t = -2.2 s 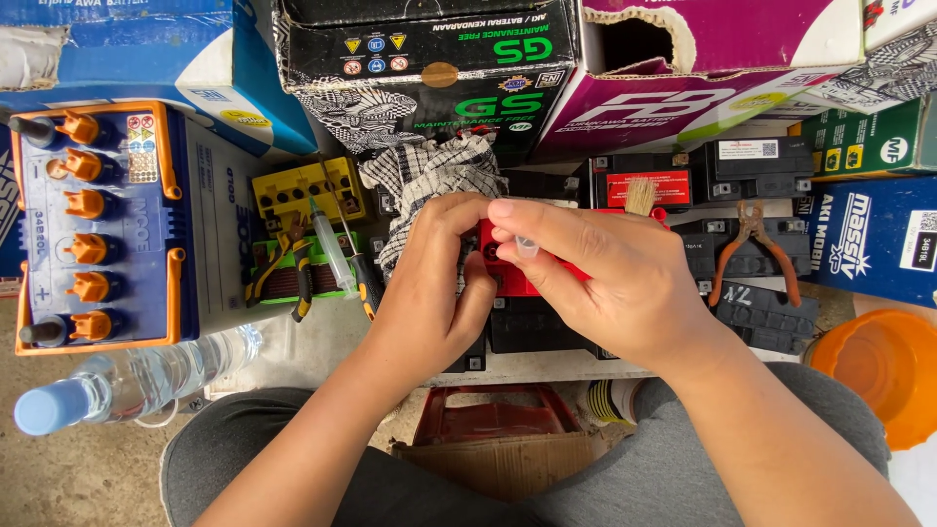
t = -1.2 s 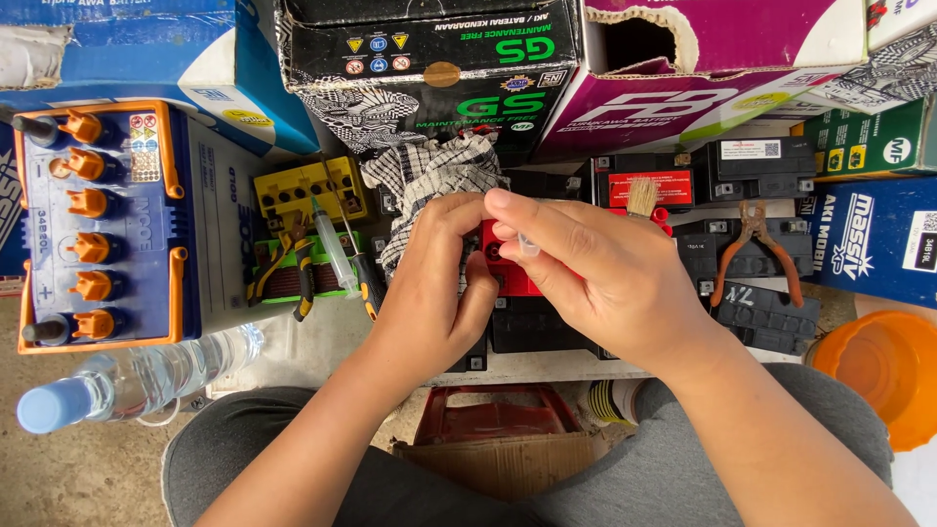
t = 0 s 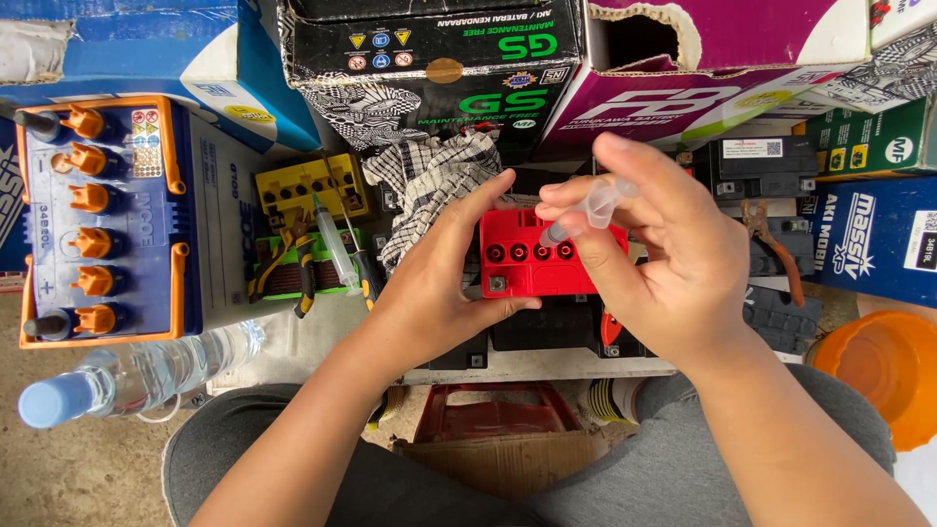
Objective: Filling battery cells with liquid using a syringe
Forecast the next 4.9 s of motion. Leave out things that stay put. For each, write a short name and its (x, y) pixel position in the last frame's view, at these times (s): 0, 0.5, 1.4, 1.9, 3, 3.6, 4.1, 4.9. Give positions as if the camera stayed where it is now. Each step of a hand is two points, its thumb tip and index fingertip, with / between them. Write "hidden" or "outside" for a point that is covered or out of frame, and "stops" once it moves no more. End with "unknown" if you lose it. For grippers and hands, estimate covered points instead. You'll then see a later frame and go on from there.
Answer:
clear plastic syringe: (586, 214) (560, 233) (559, 242) (570, 236) (518, 250) (529, 241) (535, 236) (533, 244)
left hand: (535, 308)/(505, 178) (537, 307)/(507, 183) (539, 306)/(512, 183) (539, 306)/(509, 182) (529, 285)/(535, 223) (527, 261)/(535, 230) (527, 260)/(536, 233) (533, 277)/(506, 190)
right hand: (573, 225)/(605, 148) (549, 236)/(549, 190) (547, 240)/(545, 209) (572, 234)/(577, 194) (531, 254)/(510, 221) (525, 244)/(521, 204) (532, 245)/(557, 182) (538, 261)/(524, 188)

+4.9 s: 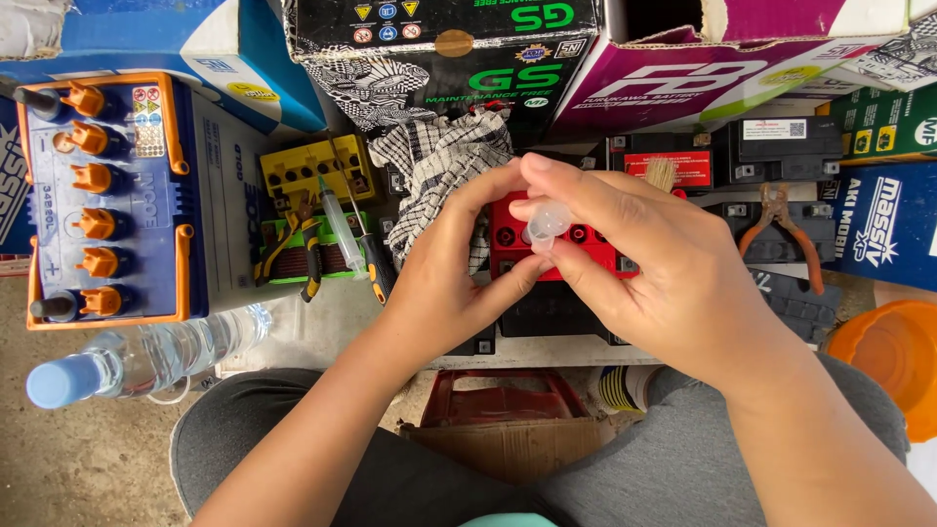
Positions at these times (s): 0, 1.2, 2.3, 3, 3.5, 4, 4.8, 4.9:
clear plastic syringe: (545, 227) (611, 206) (574, 225) (575, 227) (573, 233) (642, 186) (691, 164) (732, 197)
left hand: (544, 261)/(517, 170) (548, 264)/(522, 172) (547, 263)/(522, 179) (546, 264)/(524, 182) (546, 264)/(524, 182) (564, 302)/(529, 173) stops
right hand: (550, 244)/(538, 166) (596, 236)/(649, 124) (555, 248)/(579, 184) (560, 233)/(569, 195) (557, 234)/(558, 200) (648, 187)/(708, 91) (715, 171)/(739, 134) (733, 215)/(779, 180)

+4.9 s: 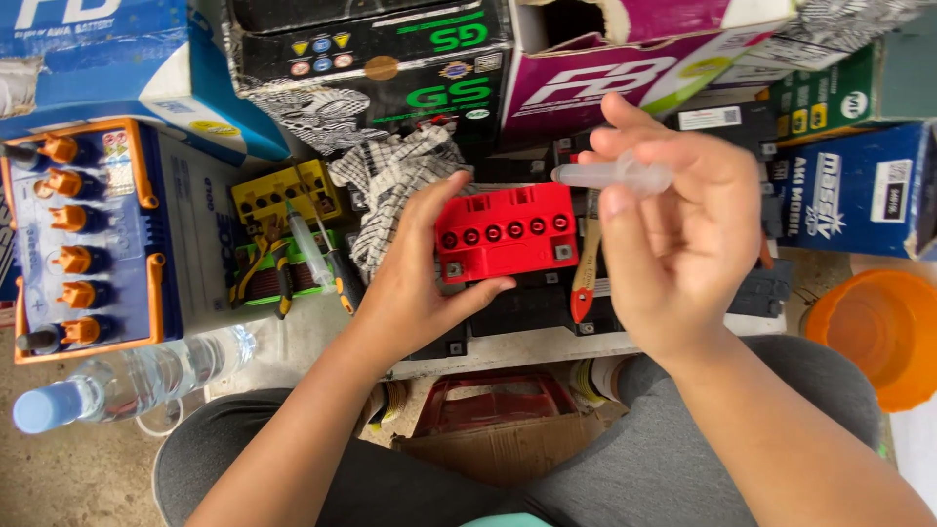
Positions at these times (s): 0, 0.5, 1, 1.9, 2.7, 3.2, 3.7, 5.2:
clear plastic syringe: (612, 176) (932, 301) outside (907, 385) (877, 361) (884, 353) stops
left hand: (511, 288)/(460, 180) (573, 408)/(559, 356) outside/(886, 474) (851, 401)/(872, 380) (847, 389)/(849, 372) (840, 380)/(847, 363) (848, 384)/(861, 372) (879, 380)/(870, 369)
right hand: (616, 191)/(646, 157) (906, 326)/outside outside (865, 388)/outside (831, 374)/(860, 352) (853, 368)/(865, 353) (855, 371)/(873, 352) (849, 368)/(854, 355)

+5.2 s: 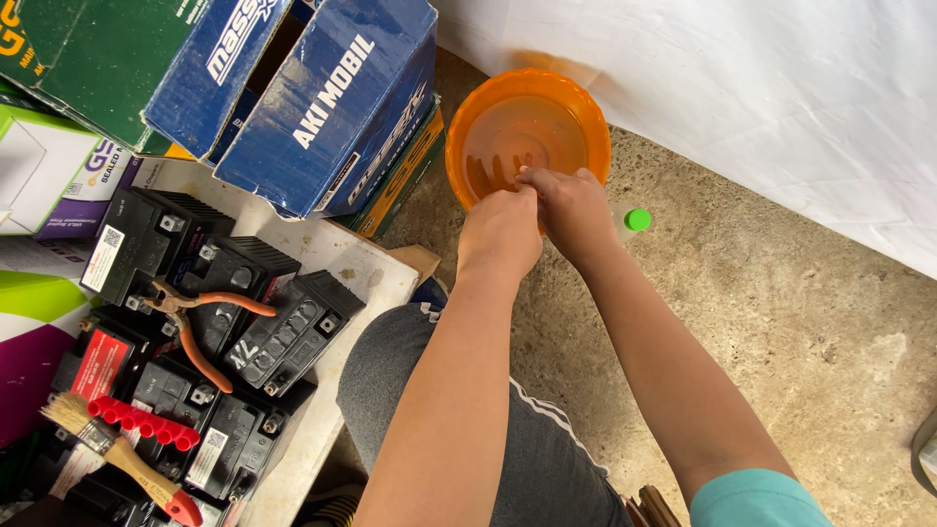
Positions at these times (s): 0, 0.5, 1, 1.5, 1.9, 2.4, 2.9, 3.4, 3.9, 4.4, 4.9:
clear plastic syringe: (524, 174) (525, 173) (530, 180) (508, 242) (353, 444) outside outside outside outside outside outside
left hand: (518, 221)/(522, 203) (518, 224)/(518, 209) (522, 240)/(521, 230) (475, 297)/(484, 225) (353, 420)/(333, 409) outside outside outside outside outside outside
right hand: (537, 194)/(523, 186) (538, 191)/(524, 179) (541, 194)/(528, 179) (509, 232)/(511, 227) (342, 416)/(334, 416) outside outside outside outside outside outside

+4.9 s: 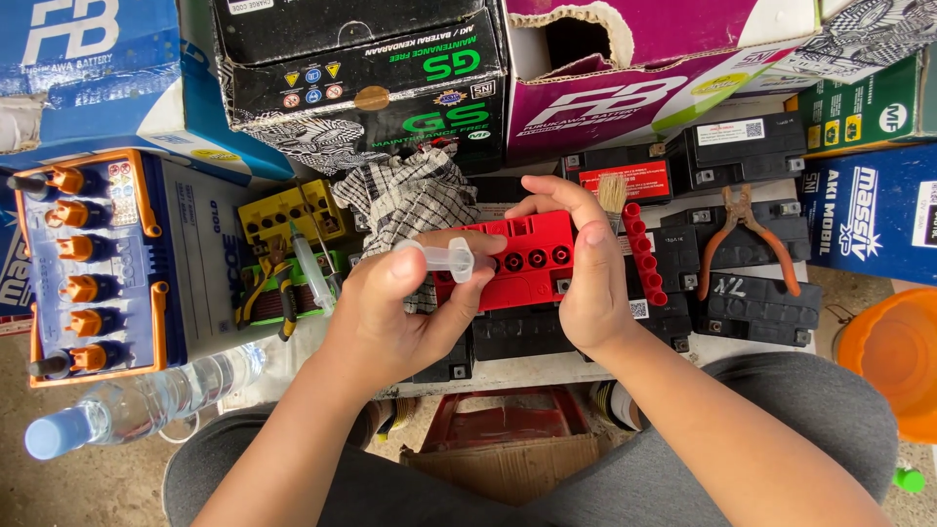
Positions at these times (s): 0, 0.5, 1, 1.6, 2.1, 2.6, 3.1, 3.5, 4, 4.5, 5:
clear plastic syringe: (451, 259) (479, 259) (485, 262) (483, 261) (485, 260) (488, 262) (485, 262) (483, 264) (484, 265) (484, 262) (480, 255)
left hand: (476, 278)/(427, 245) (487, 276)/(491, 243) (494, 277)/(472, 234) (496, 278)/(473, 250) (491, 279)/(480, 255) (495, 278)/(483, 252) (493, 275)/(480, 234) (492, 276)/(480, 237) (493, 279)/(482, 241) (497, 279)/(482, 235) (494, 274)/(454, 228)

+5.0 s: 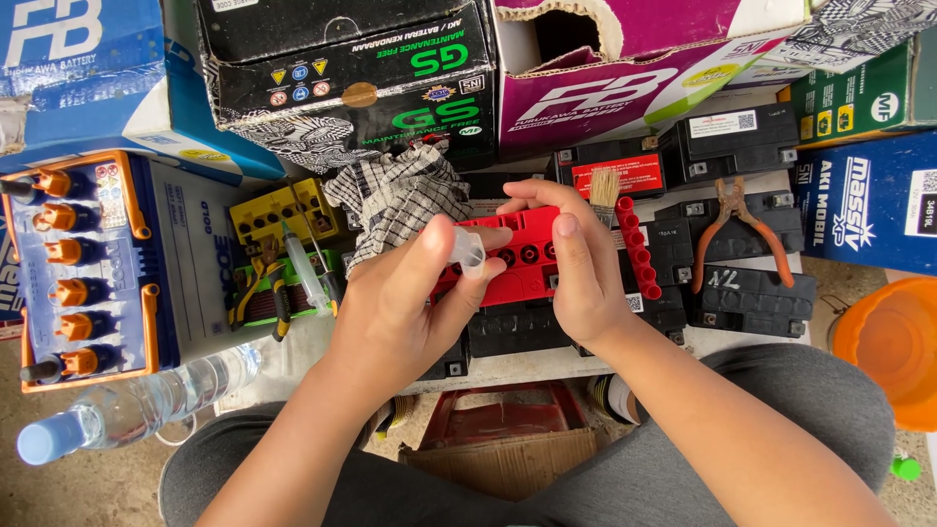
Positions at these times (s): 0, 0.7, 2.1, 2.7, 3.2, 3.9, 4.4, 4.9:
clear plastic syringe: (468, 250) (475, 259) (471, 260) (471, 261) (474, 265) (477, 268) (478, 267) hidden
left hand: (485, 269)/(440, 223) (484, 270)/(472, 233) (480, 271)/(467, 233) (481, 270)/(471, 235) (484, 272)/(473, 237) (485, 271)/(472, 239) (489, 264)/(488, 236) (492, 272)/(501, 233)

